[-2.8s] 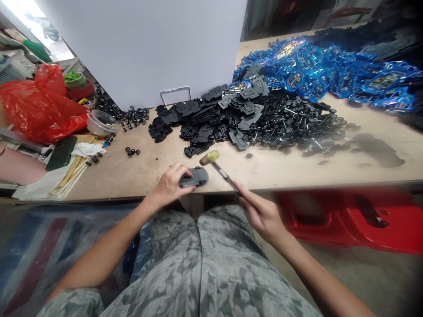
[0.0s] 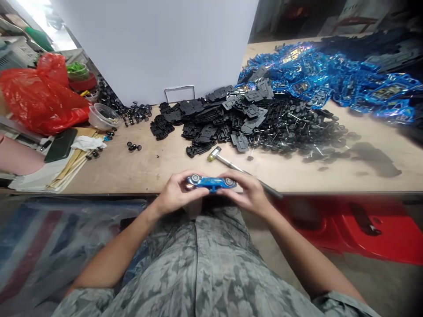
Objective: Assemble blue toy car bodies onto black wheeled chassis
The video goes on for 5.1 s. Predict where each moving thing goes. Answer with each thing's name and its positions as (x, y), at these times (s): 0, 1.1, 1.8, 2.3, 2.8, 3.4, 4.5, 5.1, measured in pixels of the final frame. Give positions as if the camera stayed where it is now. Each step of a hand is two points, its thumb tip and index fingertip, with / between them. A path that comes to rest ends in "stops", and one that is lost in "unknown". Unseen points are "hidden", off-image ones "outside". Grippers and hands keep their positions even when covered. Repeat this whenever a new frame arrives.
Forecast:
assembled blue toy car: (211, 182) (202, 173) (205, 178) (167, 195) (97, 291) hidden hidden hidden
black car chassis: hidden hidden hidden hidden hidden (197, 139) (108, 164) (136, 180)
left hand: (210, 191)/(209, 180) (201, 181)/(203, 165) (203, 186)/(208, 170) (172, 198)/(173, 182) (110, 257)/(102, 256) (171, 171)/(171, 164) (114, 164)/(108, 157) (138, 176)/(140, 164)
right hand: (217, 190)/(215, 179) (210, 179)/(210, 157) (211, 182)/(207, 174) (175, 201)/(160, 188) (180, 197)/(174, 187) (194, 143)/(196, 146) (128, 129)/(127, 121) (185, 157)/(186, 159)

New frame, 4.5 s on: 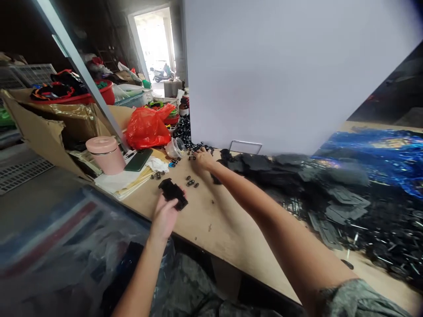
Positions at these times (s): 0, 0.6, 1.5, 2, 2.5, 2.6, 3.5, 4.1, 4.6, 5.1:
black car chassis: (173, 194) (195, 226) (226, 227) (225, 222) (230, 225) (227, 223) (237, 236) (235, 237) (251, 248) (244, 236)
metal axle with black wheels: hidden hidden (264, 235) (270, 229) (265, 238) (269, 252) (238, 233) (235, 234) (237, 233) (233, 232)
left hand: (179, 197)/(175, 186) (201, 224)/(201, 206) (225, 229)/(218, 211) (216, 216)/(215, 213) (220, 217)/(217, 219) (218, 216)/(215, 217) (237, 232)/(237, 233) (238, 232)/(237, 235) (244, 242)/(238, 235) (240, 234)/(233, 226)
right hand: (192, 162)/(193, 155) (249, 219)/(247, 220) (274, 240)/(267, 234) (289, 232)/(279, 231) (278, 249)/(263, 241) (282, 271)/(266, 260) (244, 238)/(237, 231) (240, 236)/(235, 237) (237, 247)/(244, 242) (248, 237)/(248, 231)

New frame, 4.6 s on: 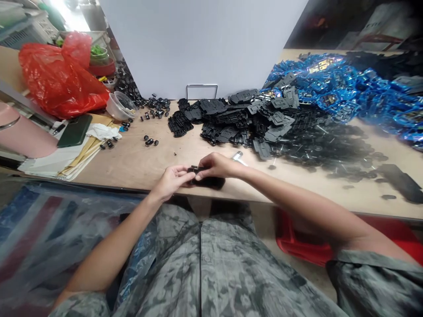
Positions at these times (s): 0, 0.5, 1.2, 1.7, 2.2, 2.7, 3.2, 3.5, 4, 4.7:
black car chassis: (206, 178) (199, 171) (232, 180) (228, 171) (224, 170) stops
metal axle with black wheels: (194, 171) (188, 170) (221, 191) (221, 181) (217, 182) stops
left hand: (198, 175)/(196, 173) (193, 170)/(190, 167) (228, 177)/(233, 176) (222, 166)/(230, 166) (219, 166)/(226, 167) (217, 167)/(223, 166) (215, 167)/(221, 165) (217, 167)/(223, 164) stops
right hand: (194, 181)/(203, 177) (201, 170)/(204, 167) (296, 173)/(278, 172) (304, 182)/(288, 177) (291, 181)/(279, 182) (303, 170)/(295, 192) (306, 171)/(298, 191) (311, 173)/(301, 189) (320, 186)/(307, 187) (318, 199)/(315, 192)

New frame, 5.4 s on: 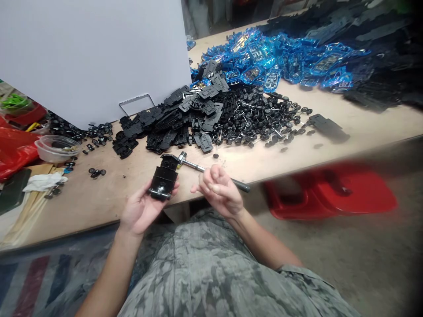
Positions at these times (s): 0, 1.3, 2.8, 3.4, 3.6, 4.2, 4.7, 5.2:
black car chassis: (164, 178) (164, 178) (163, 177) (162, 177) (162, 178) (164, 178) (164, 179) (175, 179)
metal axle with black wheels: (159, 193) (159, 193) (158, 192) (157, 192) (157, 193) (159, 193) (160, 194) (170, 194)
left hand: (153, 181)/(167, 173) (153, 181)/(165, 173) (152, 181)/(165, 173) (151, 181)/(165, 173) (151, 181)/(165, 173) (152, 182)/(165, 173) (152, 182)/(166, 173) (164, 181)/(176, 173)
right hand: (211, 187)/(216, 179) (215, 187)/(214, 171) (211, 185)/(210, 171) (223, 174)/(215, 170) (224, 173)/(216, 169) (226, 173)/(220, 169) (229, 167)/(229, 174) (198, 175)/(199, 167)

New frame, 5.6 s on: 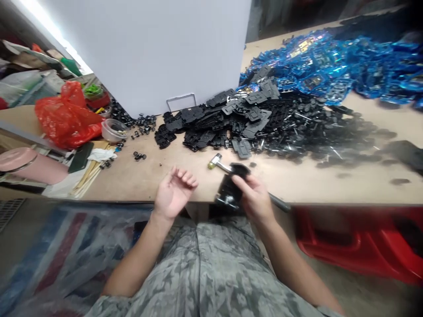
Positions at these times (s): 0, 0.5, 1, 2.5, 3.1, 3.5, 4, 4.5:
black car chassis: (233, 188) (227, 192) (224, 192) (223, 192) (223, 192) (223, 192) (222, 191) (214, 187)
metal axle with black wheels: (227, 203) (224, 206) (221, 206) (220, 207) (220, 206) (221, 206) (219, 205) (207, 199)
left hand: (180, 165)/(181, 178) (172, 169)/(167, 185) (173, 172)/(170, 182) (170, 178)/(166, 184) (173, 175)/(169, 185) (174, 177)/(174, 186) (182, 181)/(185, 182) (206, 183)/(211, 182)
right hand: (233, 176)/(230, 175) (226, 180)/(224, 177) (222, 181)/(222, 177) (221, 181)/(221, 179) (222, 181)/(221, 178) (222, 181)/(221, 179) (221, 180)/(221, 178) (212, 178)/(216, 170)

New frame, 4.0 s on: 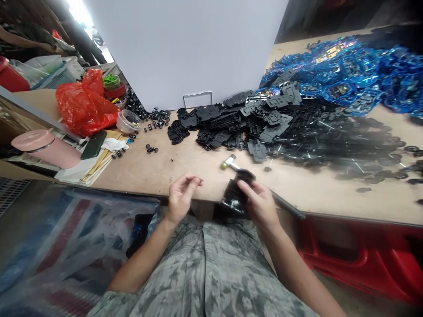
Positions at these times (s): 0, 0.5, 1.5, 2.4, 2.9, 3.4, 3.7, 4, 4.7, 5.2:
black car chassis: (237, 193) (230, 187) (233, 194) hidden hidden (212, 175) (195, 184) (176, 189) (187, 185) (196, 190)
metal axle with black wheels: (233, 206) (222, 199) (223, 205) hidden hidden (209, 186) (195, 198) (178, 201) (189, 199) hidden
metal axle with black wheels: hidden hidden (243, 183) hidden hidden (213, 163) (194, 171) (174, 177) (185, 173) hidden
shiny blue car body: hidden hidden hidden outside outside outside (243, 167) (208, 171) (206, 165) (193, 185)
left hand: (199, 179)/(201, 179) (223, 182)/(227, 183) (240, 194)/(246, 179) unknown
right hand: (238, 181)/(236, 179) (229, 179)/(232, 171) (256, 196)/(250, 194) outside (404, 114)/(419, 105) outside (253, 147)/(245, 150) (204, 153)/(201, 157) (222, 187)/(207, 180) (204, 210)/(191, 203)

